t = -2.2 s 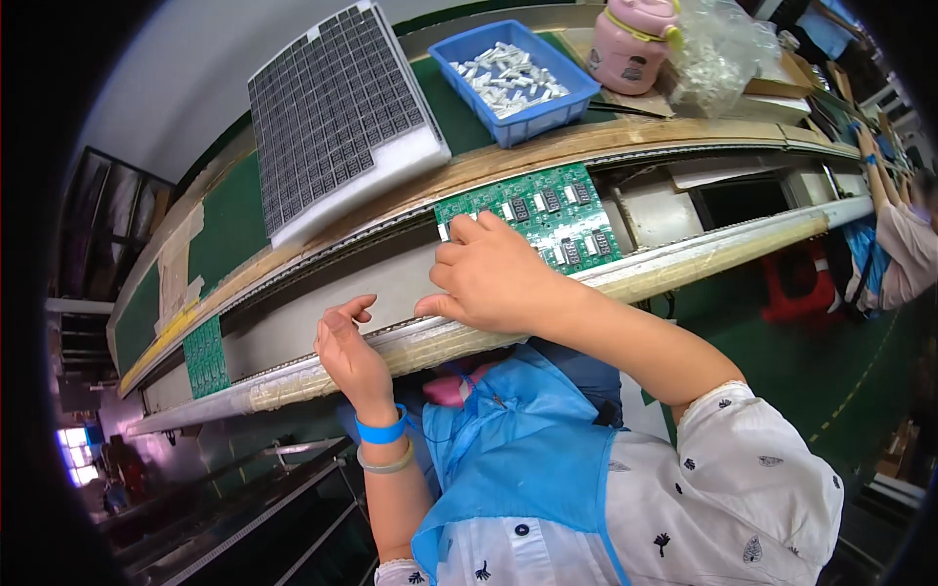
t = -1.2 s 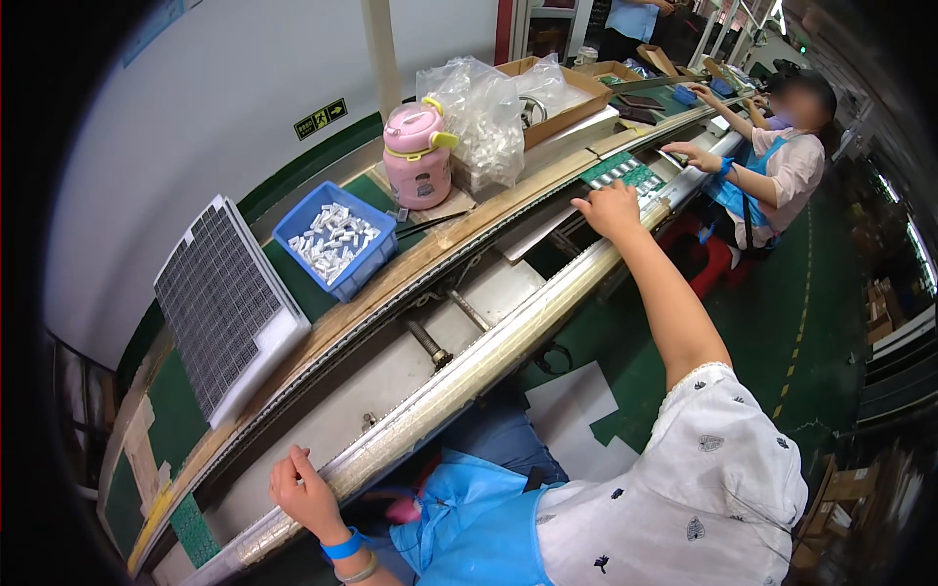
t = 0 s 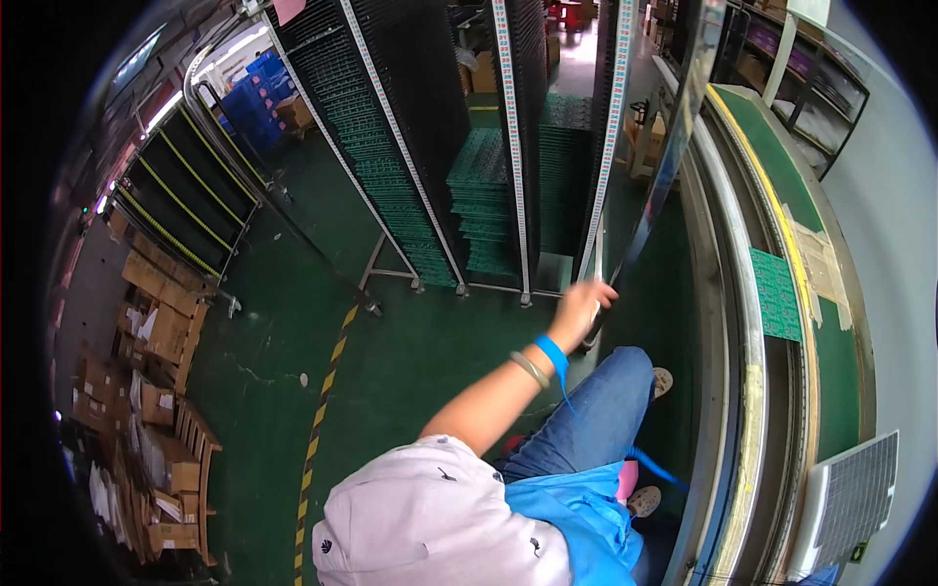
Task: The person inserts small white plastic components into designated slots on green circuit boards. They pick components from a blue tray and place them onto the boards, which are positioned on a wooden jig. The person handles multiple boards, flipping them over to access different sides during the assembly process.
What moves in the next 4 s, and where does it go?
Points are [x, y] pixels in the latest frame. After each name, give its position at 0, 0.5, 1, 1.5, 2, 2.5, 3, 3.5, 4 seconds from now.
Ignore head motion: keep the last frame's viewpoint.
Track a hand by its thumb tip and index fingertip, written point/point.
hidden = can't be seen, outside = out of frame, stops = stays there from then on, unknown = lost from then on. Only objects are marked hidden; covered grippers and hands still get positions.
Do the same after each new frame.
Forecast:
green circuit board panel: hidden [567, 112] [576, 118] [567, 119] [571, 240] [751, 494] [764, 581] outside outside
left hand: [597, 277]/[612, 296] [573, 166]/[580, 177] [570, 129]/[572, 141] [561, 131]/[562, 139] [553, 285]/[553, 275] [665, 462]/[675, 460] [733, 515]/[742, 509] [743, 552]/[747, 552] [759, 549]/[740, 562]
right hand: outside outside outside outside outside [750, 553]/[756, 534] outside outside outside

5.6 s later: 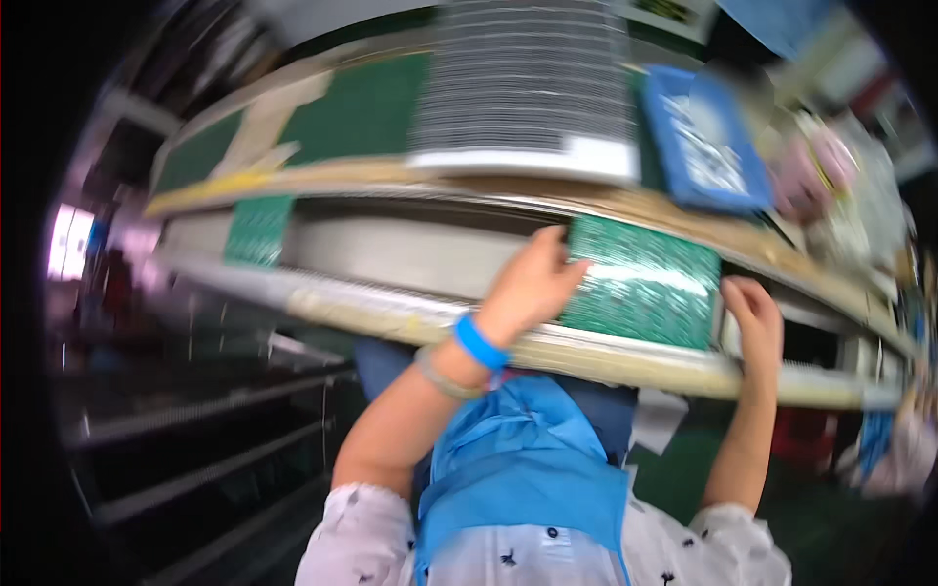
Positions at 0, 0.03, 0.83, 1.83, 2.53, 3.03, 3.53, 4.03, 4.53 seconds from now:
green circuit board panel: [259, 231] [259, 231] [280, 223] [499, 257] [413, 240] [532, 320] [512, 356] [463, 260] [495, 252]
left hand: [580, 260]/[564, 230] [578, 254]/[555, 220] [351, 238]/[311, 245] [434, 215]/[401, 197] [335, 265]/[356, 234] [468, 347]/[465, 289] [423, 301]/[444, 287] [391, 225]/[407, 226] [431, 219]/[439, 229]
right hand: [725, 287]/[723, 282] [734, 285]/[732, 282] [767, 273]/[764, 275] [732, 279]/[728, 280] [758, 299]/[753, 291] [603, 382]/[600, 314] [589, 376]/[593, 283] [691, 317]/[697, 273] [717, 322]/[721, 284]

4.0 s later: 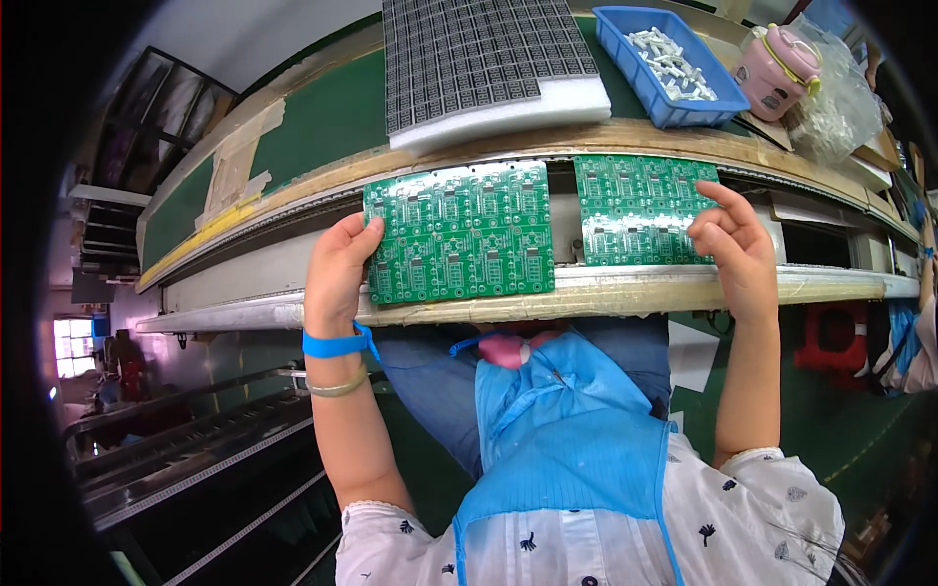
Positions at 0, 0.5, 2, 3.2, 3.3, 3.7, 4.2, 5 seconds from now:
green circuit board panel: [648, 209] [649, 215] [680, 217] stops
green circuit board panel: [460, 233] [491, 220] [542, 200] stops
small seven-segment display: hidden hidden [586, 65] [728, 248] [743, 215] [721, 189] stops
left hand: [380, 217]/[396, 215] [418, 204]/[430, 212] [510, 89]/[508, 77] [719, 270]/[719, 273] [718, 272]/[714, 255] [713, 292]/[713, 259] [710, 290]/[709, 263] [713, 293]/[708, 265]
right hand: [702, 229]/[695, 186] [729, 229]/[721, 193] [585, 85]/[586, 69] [730, 279]/[733, 251] [743, 243]/[746, 219] [729, 210]/[726, 193] stops

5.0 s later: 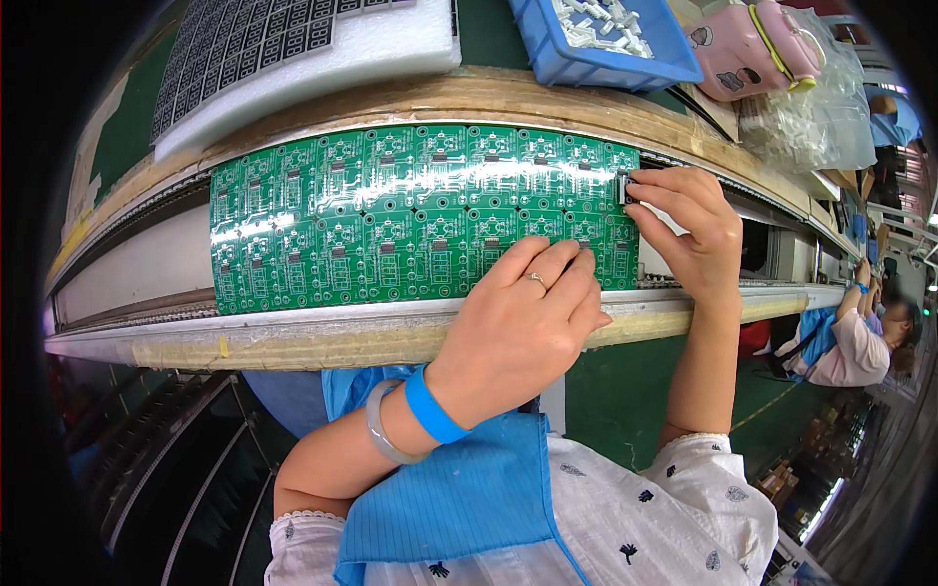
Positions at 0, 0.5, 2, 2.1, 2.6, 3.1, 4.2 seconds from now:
left hand: [590, 321]/[587, 285] [590, 322]/[588, 287] [591, 261]/[604, 232] [596, 223]/[614, 194] [593, 203]/[612, 183] [577, 200]/[610, 185] [348, 89]/[348, 62]
right hand: [632, 211]/[635, 190] [635, 207]/[637, 186] [663, 201]/[659, 181] [641, 218]/[628, 199] [616, 229]/[595, 220] [618, 231]/[596, 222] [547, 65]/[556, 43]

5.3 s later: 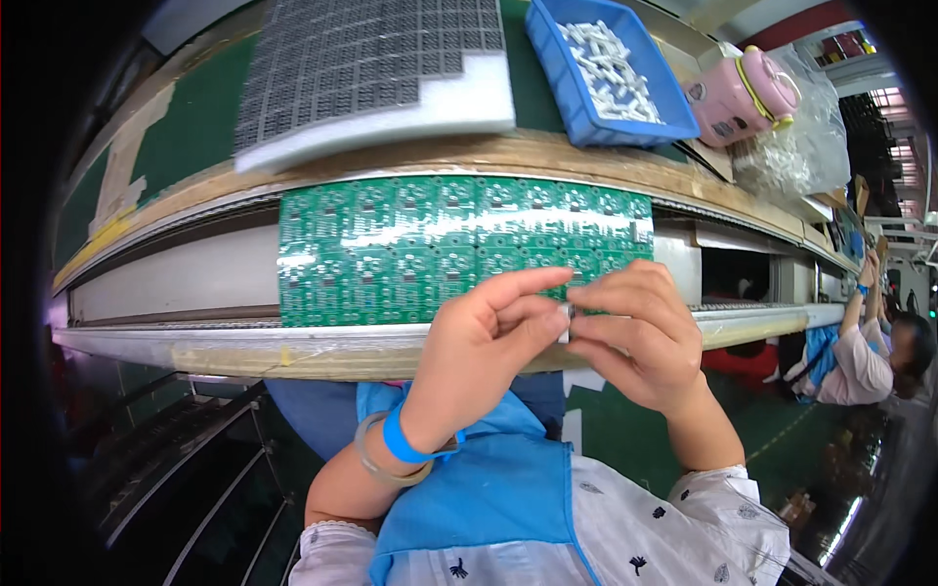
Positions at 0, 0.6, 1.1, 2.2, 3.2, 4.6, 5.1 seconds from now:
small seven-segment display: [566, 321] [622, 232] [612, 224] stops
small seven-segment display: hidden hidden hidden hidden hidden [589, 319] [580, 222]
left hand: [558, 318]/[564, 275] [598, 354]/[599, 327] [592, 350]/[592, 326] [594, 349]/[592, 327] [595, 344]/[591, 331] [582, 323]/[593, 301] [569, 342]/[559, 321]
right hand: [572, 340]/[581, 325] [632, 248]/[631, 227] [625, 242]/[621, 222] [627, 243]/[624, 225] [493, 82]/[484, 54] [602, 325]/[599, 298] [592, 239]/[589, 220]

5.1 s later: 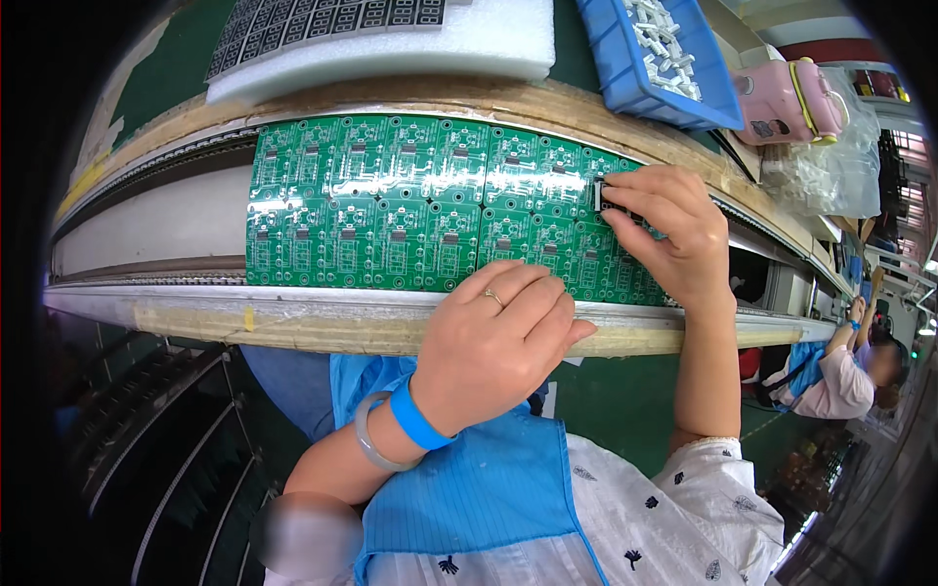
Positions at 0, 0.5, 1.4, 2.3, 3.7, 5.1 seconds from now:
small seven-segment display: hidden hidden hidden outside [565, 185] [569, 186]
left hand: [574, 327]/[567, 304] [572, 328]/[564, 303] [573, 327]/[565, 305] [579, 324]/[567, 308] [538, 324]/[535, 299] unknown
right hand: [611, 216]/[612, 194] [610, 213]/[614, 193] [607, 215]/[614, 196] [481, 2]/outside [577, 206]/[578, 185] [585, 207]/[579, 181]

